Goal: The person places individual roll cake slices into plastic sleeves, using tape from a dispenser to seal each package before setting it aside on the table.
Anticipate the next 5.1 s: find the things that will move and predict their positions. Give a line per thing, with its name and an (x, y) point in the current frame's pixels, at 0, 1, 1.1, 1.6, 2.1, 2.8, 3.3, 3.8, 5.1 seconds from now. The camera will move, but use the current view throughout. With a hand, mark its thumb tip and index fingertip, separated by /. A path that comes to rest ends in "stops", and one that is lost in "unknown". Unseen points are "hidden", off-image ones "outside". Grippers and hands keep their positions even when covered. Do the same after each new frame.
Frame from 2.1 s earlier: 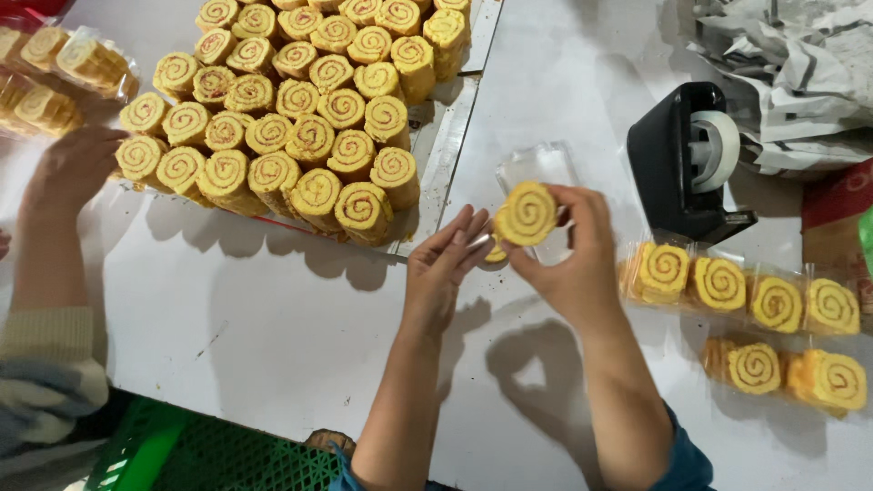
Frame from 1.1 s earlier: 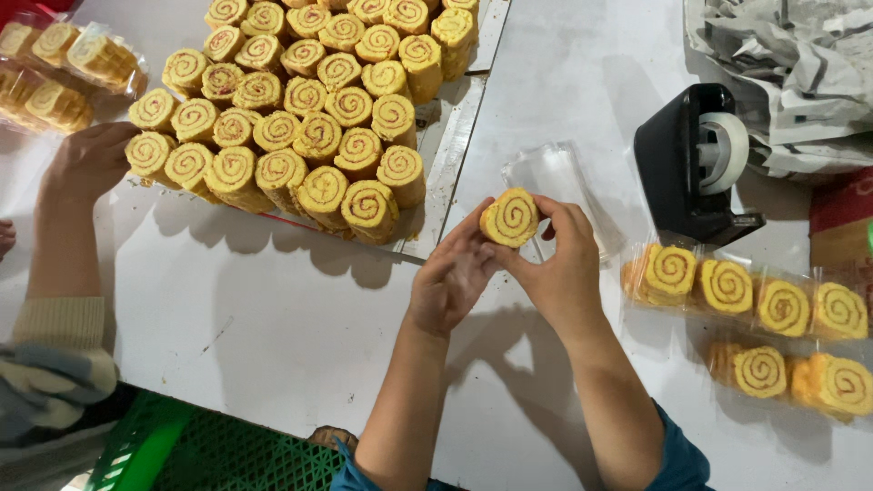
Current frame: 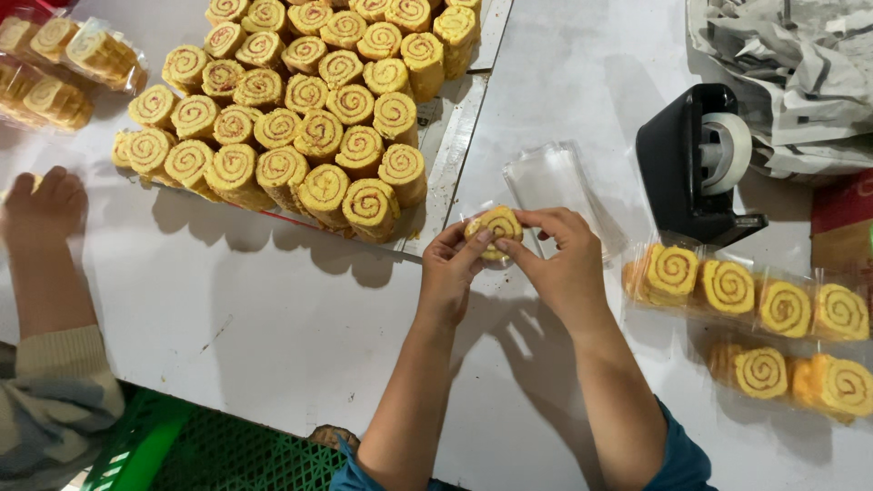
yellow roll cake slice: (494, 232) (506, 255) (504, 253) (511, 257) (515, 260) (509, 234) (513, 239) (499, 237) (518, 248)
clear plastic sleeve: (490, 236) (503, 255) (501, 252) (518, 268) (517, 269) (509, 242) (514, 242) (499, 241) (517, 249)
left hand: (489, 231)/(484, 218) (512, 256)/(503, 233) (510, 256)/(502, 230) (521, 265)/(510, 235) (525, 270)/(513, 233) (492, 242)/(490, 228) (515, 254)/(500, 226) (499, 248)/(483, 222) (515, 261)/(502, 236)
right hand: (496, 246)/(513, 214) (554, 216)/(555, 214) (554, 227)/(558, 232) (527, 252)/(533, 264) (529, 234)/(531, 266) (515, 246)/(523, 233) (513, 244)/(523, 234) (555, 257)/(556, 258) (747, 227)/(752, 240)

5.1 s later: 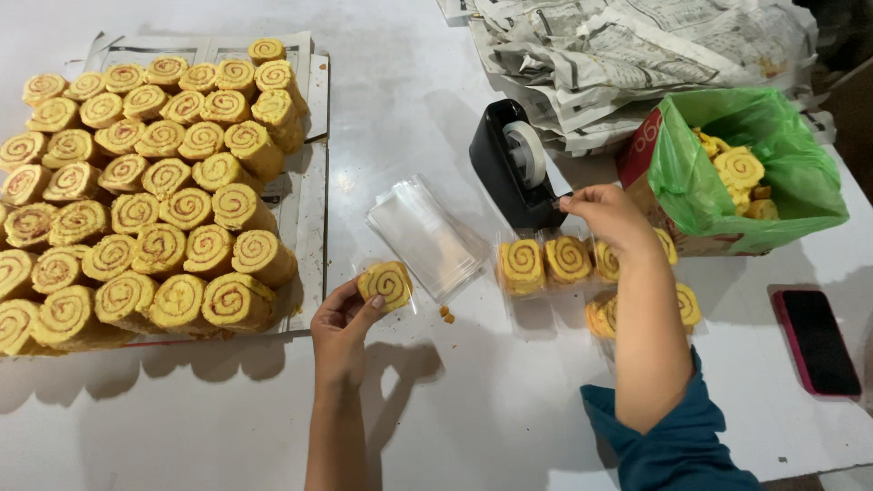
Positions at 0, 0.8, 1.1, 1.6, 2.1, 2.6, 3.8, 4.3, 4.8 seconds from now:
yellow roll cake slice: (385, 285) (384, 287) (386, 289) (396, 289) (389, 286) (397, 282) (629, 322) (623, 313) (622, 315)
clear plastic sleeve: (385, 286) (384, 289) (386, 291) (397, 287) (389, 287) (397, 283) (629, 324) (623, 314) (622, 316)
left hand: (384, 298)/(369, 279) (381, 300)/(366, 281) (383, 300)/(367, 281) (390, 302)/(378, 279) (399, 301)/(380, 272) (396, 301)/(378, 271) (381, 321)/(392, 296) (377, 333)/(394, 312) (373, 335)/(390, 305)
right hand: (558, 204)/(566, 212) (564, 218)/(568, 214) (561, 220)/(569, 214) (518, 235)/(507, 212) (394, 297)/(390, 222) (392, 290)/(412, 218) (629, 325)/(655, 323) (615, 324)/(648, 330) (605, 341)/(649, 311)

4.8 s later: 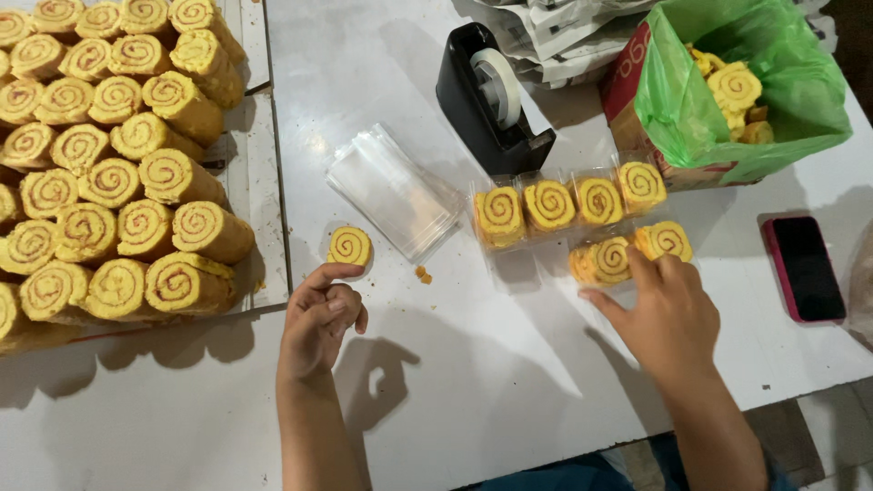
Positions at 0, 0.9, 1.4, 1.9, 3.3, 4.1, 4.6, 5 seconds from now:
yellow roll cake slice: (349, 247) (349, 247) (349, 247) (349, 247) (349, 247) (349, 247) (345, 246) (391, 163)
left hand: (340, 309)/(357, 273) (293, 264)/(291, 257) (300, 264)/(298, 258) (293, 267)/(291, 258) (229, 271)/(232, 240) (233, 271)/(226, 243) (232, 270)/(225, 245) (250, 266)/(240, 241)
right hand: (592, 290)/(638, 255) (371, 254)/(383, 238) (398, 228)/(401, 220) (386, 233)/(397, 229) (405, 289)/(399, 274) (375, 191)/(387, 152) (335, 283)/(334, 208) (374, 199)/(421, 108)

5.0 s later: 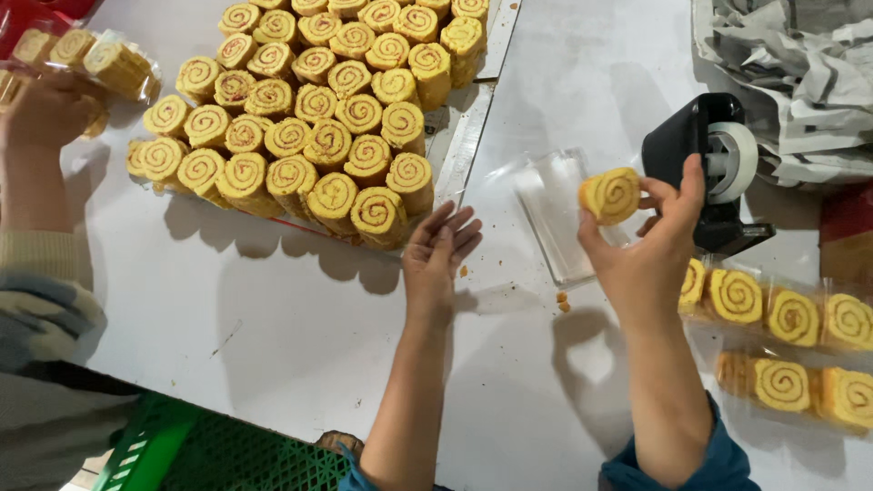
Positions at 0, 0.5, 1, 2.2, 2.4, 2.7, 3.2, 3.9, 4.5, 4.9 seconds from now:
yellow roll cake slice: (610, 195) (527, 221) (517, 229) (500, 248) (501, 253) (501, 255) (504, 257) (501, 260) (500, 252) (506, 246)
clear plastic sleeve: (441, 250) (481, 258) (489, 262) (500, 255) (501, 259) (500, 258) (504, 264) (500, 256) (500, 255) (506, 249)
left hand: (447, 229)/(448, 205) (414, 237)/(491, 209) (487, 245)/(496, 211) (497, 244)/(492, 225) (501, 250)/(496, 228) (504, 252)/(498, 230) (515, 261)/(507, 236) (503, 254)/(497, 226) (499, 253)/(489, 228) (510, 263)/(496, 232)
right hand: (585, 220)/(693, 161) (508, 245)/(591, 182) (500, 251)/(567, 186) (525, 234)/(538, 218) (549, 218)/(558, 219) (543, 247)/(553, 257) (508, 285)/(532, 274) (509, 269)/(517, 248) (503, 263)/(515, 232) (507, 258)/(525, 233)

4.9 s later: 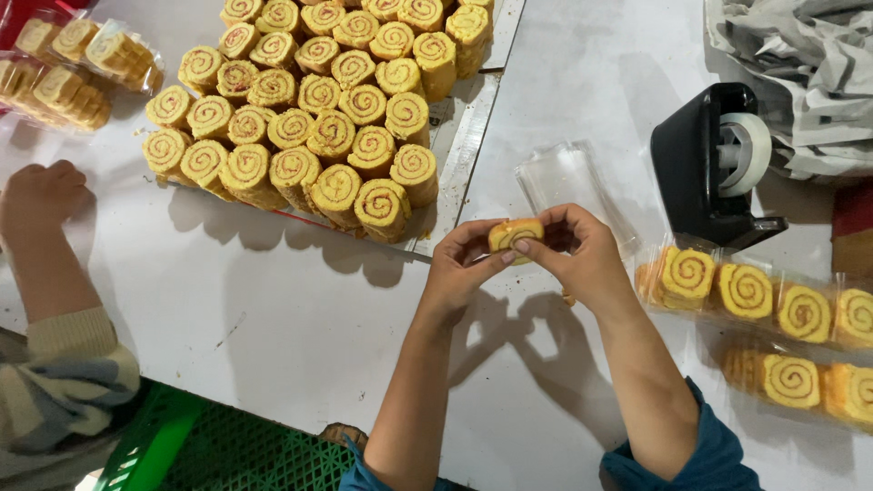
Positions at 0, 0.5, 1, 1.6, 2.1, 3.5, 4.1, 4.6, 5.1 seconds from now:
yellow roll cake slice: (516, 239) (513, 241) (513, 242) (555, 273) (539, 260) (542, 259) (537, 251) (539, 252) (599, 314)
clear plastic sleeve: (516, 241) (517, 240) (514, 245) (558, 277) (542, 265) (542, 259) (537, 253) (539, 251) (602, 315)
left hand: (519, 256)/(505, 225) (522, 261)/(503, 225) (523, 262)/(505, 226) (560, 291)/(546, 254) (541, 277)/(527, 243) (540, 274)/(527, 246) (545, 274)/(535, 235) (543, 272)/(528, 236) (578, 324)/(583, 275)
right hand: (517, 250)/(535, 226) (512, 251)/(529, 235) (512, 254)/(532, 234) (791, 217)/(800, 210) (766, 217)/(767, 218) (711, 250)/(703, 233) (544, 267)/(558, 189) (554, 265)/(615, 198) (619, 314)/(627, 300)

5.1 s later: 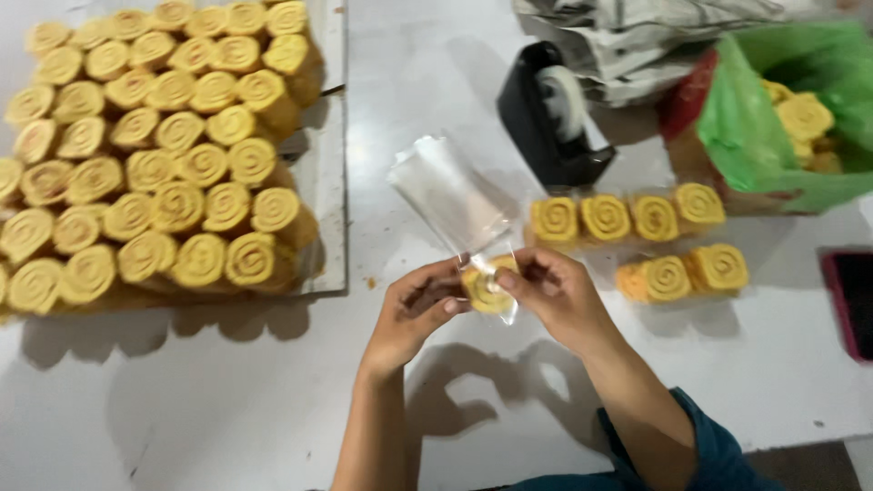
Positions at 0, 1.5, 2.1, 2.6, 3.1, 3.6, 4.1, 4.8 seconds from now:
stack of roll cake slices: (281, 214) (281, 214) (281, 216) (283, 217) (313, 228) (330, 211) (384, 243) (383, 224)
left hand: (466, 304)/(460, 256) (460, 367)/(462, 379) (411, 416)/(416, 427) (406, 399)/(407, 415) (414, 381)/(417, 396) (416, 369)/(418, 379) (396, 366)/(399, 377) (352, 324)/(360, 342)
right hand: (500, 280)/(505, 264) (562, 265)/(588, 220) (314, 253)/(249, 218) (291, 247)/(256, 218) (313, 259)/(288, 222) (321, 258)/(312, 190) (390, 279)/(359, 222) (374, 260)/(364, 192)

